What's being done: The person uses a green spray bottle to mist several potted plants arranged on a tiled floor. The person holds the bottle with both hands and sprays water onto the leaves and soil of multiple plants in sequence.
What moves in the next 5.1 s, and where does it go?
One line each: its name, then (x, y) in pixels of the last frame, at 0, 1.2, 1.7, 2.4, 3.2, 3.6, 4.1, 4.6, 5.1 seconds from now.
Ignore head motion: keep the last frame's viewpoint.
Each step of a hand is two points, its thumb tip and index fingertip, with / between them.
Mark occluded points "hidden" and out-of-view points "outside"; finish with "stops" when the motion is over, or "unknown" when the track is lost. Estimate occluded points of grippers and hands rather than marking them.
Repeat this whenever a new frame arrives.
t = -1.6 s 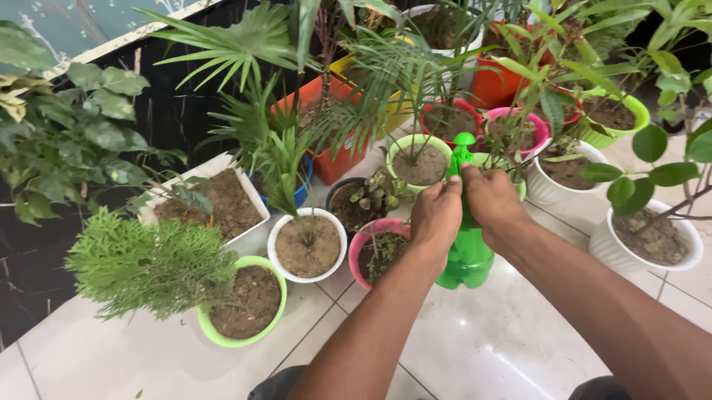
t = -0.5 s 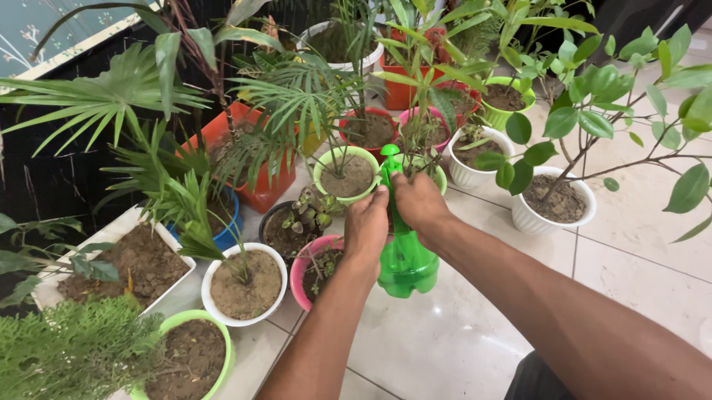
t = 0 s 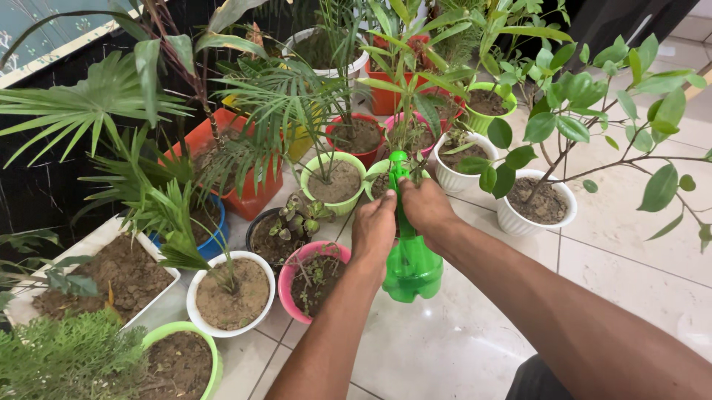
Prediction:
green spray bottle: (408, 239) (345, 221) (296, 261) (187, 309) (192, 320) (210, 300) (251, 291) (263, 283) (265, 276)
left hand: (391, 191)/(404, 205) (324, 192)/(346, 199) (259, 214)/(286, 224) (137, 275)/(177, 287) (149, 288)/(183, 307) (162, 271)/(187, 282) (207, 246)/(234, 266) (225, 238)/(244, 257) (223, 237)/(245, 252)
right hand: (403, 177)/(401, 188) (332, 181)/(349, 187) (267, 199)/(283, 222) (146, 258)/(172, 286) (150, 288)/(163, 304) (184, 255)/(189, 272) (221, 236)/(220, 256) (235, 232)/(228, 245) (240, 231)/(243, 246)

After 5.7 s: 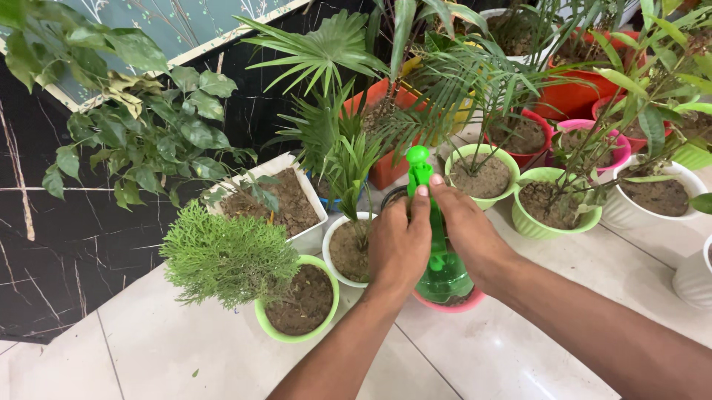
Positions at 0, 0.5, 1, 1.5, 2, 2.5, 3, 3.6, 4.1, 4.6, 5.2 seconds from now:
left hand: (422, 189)/(423, 214) (421, 189)/(423, 214) (429, 194)/(427, 219) (433, 195)/(427, 212) (442, 209)/(433, 207) (426, 198)/(428, 208) (415, 181)/(430, 197) (418, 180)/(431, 213) (421, 182)/(431, 211) (425, 185)/(431, 206) (432, 187)/(434, 219)
right hand: (437, 179)/(415, 196) (436, 181)/(418, 199) (439, 181)/(418, 196) (437, 183)/(417, 200) (432, 188)/(424, 200) (434, 187)/(422, 199) (436, 189)/(422, 201) (440, 180)/(423, 201) (439, 181)/(421, 206) (442, 186)/(425, 203) (443, 194)/(432, 206)

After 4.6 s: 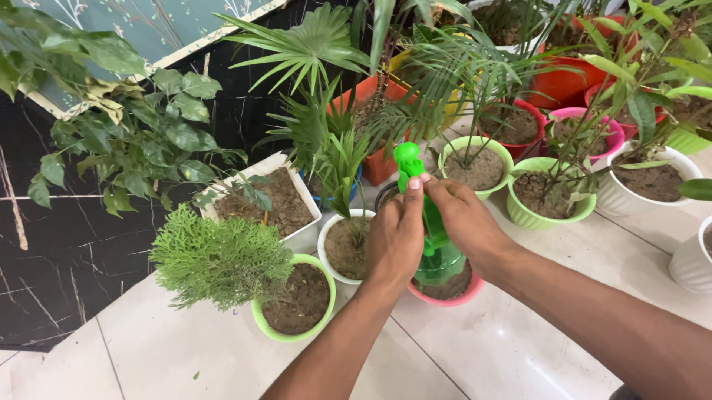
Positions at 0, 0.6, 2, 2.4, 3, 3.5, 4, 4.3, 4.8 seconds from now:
green spray bottle: (434, 228) (438, 232) (448, 234) (450, 234) (450, 238) (437, 258) (432, 255) (432, 254) (427, 262)
left hand: (412, 180)/(421, 201) (420, 182)/(425, 213) (434, 187)/(431, 210) (436, 188)/(434, 210) (428, 190)/(430, 226) (401, 207)/(393, 229) (373, 223)/(363, 220) (365, 234)/(355, 214) (364, 236)/(357, 214)
right hand: (431, 180)/(415, 198) (432, 188)/(422, 201) (440, 179)/(427, 200) (440, 182)/(429, 202) (437, 189)/(428, 210) (408, 210)/(411, 226) (400, 215)/(413, 225) (394, 229)/(407, 230) (387, 224)/(407, 244)

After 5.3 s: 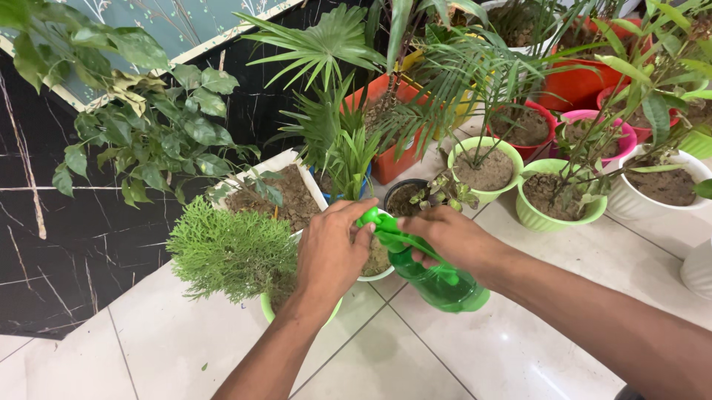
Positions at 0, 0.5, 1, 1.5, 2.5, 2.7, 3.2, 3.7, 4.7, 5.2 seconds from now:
green spray bottle: (432, 264) (421, 274) (430, 269) (424, 255) (426, 258) (422, 254) (425, 260) (426, 276) (440, 273) (536, 274)
left hand: (372, 228)/(375, 201) (366, 228)/(379, 202) (375, 228)/(370, 189) (403, 211)/(400, 237) (387, 203)/(401, 234) (388, 204)/(401, 239) (389, 204)/(407, 240) (391, 210)/(407, 248) (393, 208)/(408, 254) (438, 200)/(451, 239)
right hand: (400, 221)/(399, 243) (395, 227)/(398, 252) (400, 218)/(403, 248) (409, 201)/(400, 230) (402, 210)/(398, 232) (402, 205)/(397, 230) (402, 213)/(396, 232) (402, 213)/(399, 238) (408, 213)/(403, 248) (463, 228)/(487, 248)

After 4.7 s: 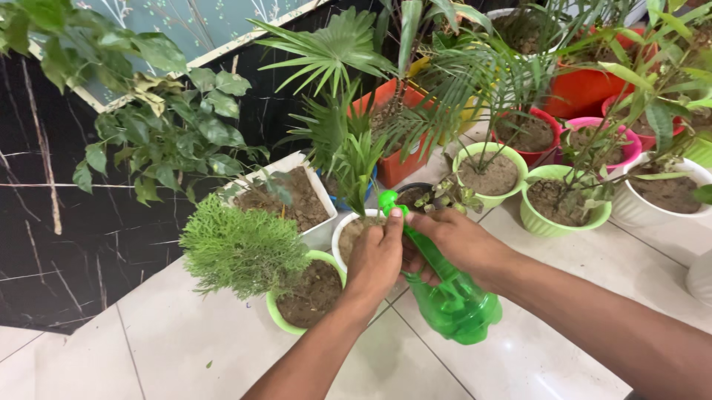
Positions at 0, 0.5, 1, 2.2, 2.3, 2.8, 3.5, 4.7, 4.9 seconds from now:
green spray bottle: (442, 273) (536, 275) (548, 278) (465, 295) (462, 292) (424, 285) (428, 240) (416, 206) (434, 220)
left hand: (396, 209)/(410, 254) (440, 201)/(453, 240) (456, 216)/(455, 239) (447, 235)/(420, 208) (445, 246)/(419, 224) (383, 215)/(399, 236) (404, 158)/(404, 189) (394, 136)/(390, 159) (412, 154)/(397, 179)
right hand: (410, 214)/(405, 248) (464, 229)/(488, 249) (489, 236)/(517, 256) (456, 223)/(441, 247) (448, 225)/(436, 255) (412, 222)/(395, 248) (414, 170)/(408, 182) (409, 137)/(412, 153) (417, 152)/(401, 163)

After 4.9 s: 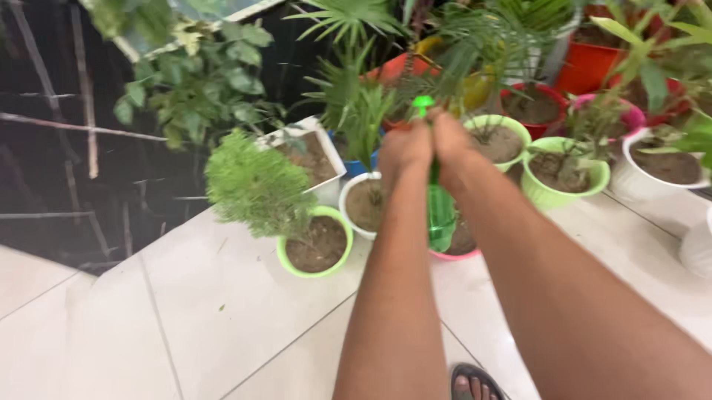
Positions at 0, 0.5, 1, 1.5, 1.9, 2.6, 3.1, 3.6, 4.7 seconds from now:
green spray bottle: (436, 189) (416, 204) (409, 209) (393, 228) (342, 193) (353, 217) (359, 206) (363, 214) (381, 228)
left hand: (418, 121)/(402, 148) (397, 132)/(388, 157) (384, 137)/(383, 163) (356, 155)/(353, 176) (307, 144)/(325, 159) (310, 157)/(318, 180) (317, 141)/(323, 168) (324, 152)/(327, 170) (337, 164)/(345, 190)
right hand: (423, 119)/(407, 133) (410, 134)/(414, 151) (397, 137)/(394, 154) (367, 153)/(372, 167) (329, 136)/(335, 157) (324, 158)/(331, 170) (333, 139)/(335, 157) (335, 146)/(331, 167) (340, 165)/(353, 192)

